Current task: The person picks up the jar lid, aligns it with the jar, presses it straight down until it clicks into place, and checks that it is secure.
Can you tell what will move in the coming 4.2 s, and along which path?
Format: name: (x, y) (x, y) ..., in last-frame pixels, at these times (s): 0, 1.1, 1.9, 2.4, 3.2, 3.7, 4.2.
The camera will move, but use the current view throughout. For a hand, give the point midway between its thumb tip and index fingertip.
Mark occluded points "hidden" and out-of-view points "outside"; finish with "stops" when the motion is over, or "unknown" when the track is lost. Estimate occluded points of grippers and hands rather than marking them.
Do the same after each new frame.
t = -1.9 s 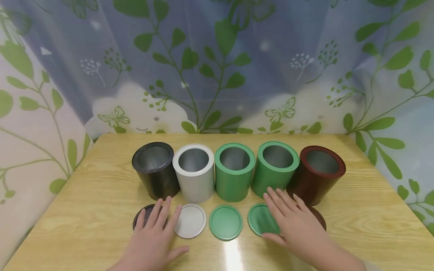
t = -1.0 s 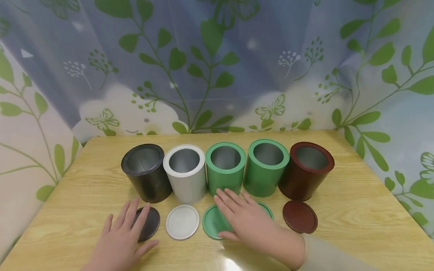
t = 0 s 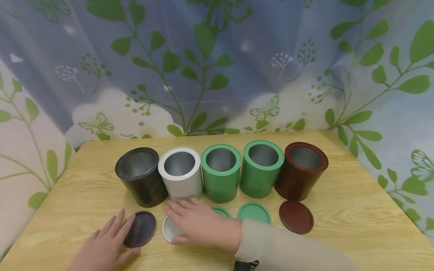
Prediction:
black jar lid: (139, 229) (139, 229) (137, 228) (137, 226) (135, 219) (132, 212) (135, 202)
left hand: (144, 227) (146, 231) (144, 231) (144, 228) (141, 225) (137, 218) (139, 209)
right hand: (171, 219) (150, 228) (150, 227) (150, 226) (148, 220) (144, 213) (147, 204)

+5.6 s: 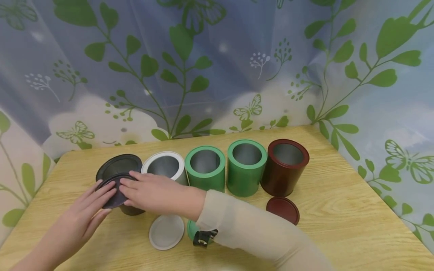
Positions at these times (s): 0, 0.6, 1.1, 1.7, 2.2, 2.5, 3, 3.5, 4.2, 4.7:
black jar lid: (117, 191) (118, 185) (119, 179) (121, 174) stops
left hand: (120, 197) (122, 189) (123, 182) (124, 179) (124, 179) (123, 177) (123, 175) (124, 174) (128, 171) (129, 171)

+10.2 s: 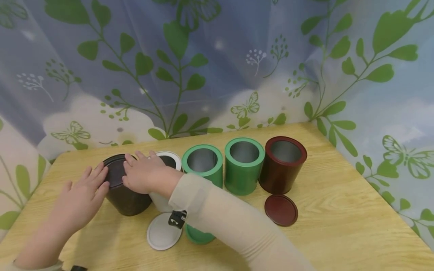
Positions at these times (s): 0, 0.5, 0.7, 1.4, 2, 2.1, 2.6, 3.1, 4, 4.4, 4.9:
left hand: (117, 172) (116, 172) (116, 172) (115, 172) (112, 172) (113, 172) (124, 186) (146, 212) (163, 228) (165, 232) (166, 233)

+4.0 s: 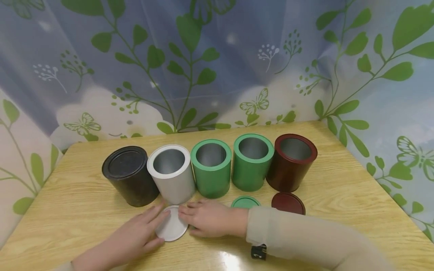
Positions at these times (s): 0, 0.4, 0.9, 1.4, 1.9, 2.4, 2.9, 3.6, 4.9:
white jar lid: (172, 223) (172, 222) (172, 220) (172, 216) (174, 212) (175, 207) (175, 199) (173, 187) (171, 172)
left hand: (171, 220) (173, 224) (174, 226) (173, 222) (176, 219) (177, 216) (176, 207) (175, 194) (172, 179)
right hand: (186, 218) (182, 220) (184, 219) (185, 216) (188, 213) (189, 209) (190, 201) (188, 189) (182, 175)

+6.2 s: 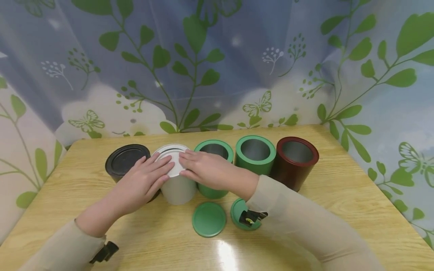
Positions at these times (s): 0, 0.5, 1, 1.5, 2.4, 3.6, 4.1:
left hand: (174, 170) (174, 168) (173, 167) (175, 163) (176, 161) (179, 161) (179, 159)

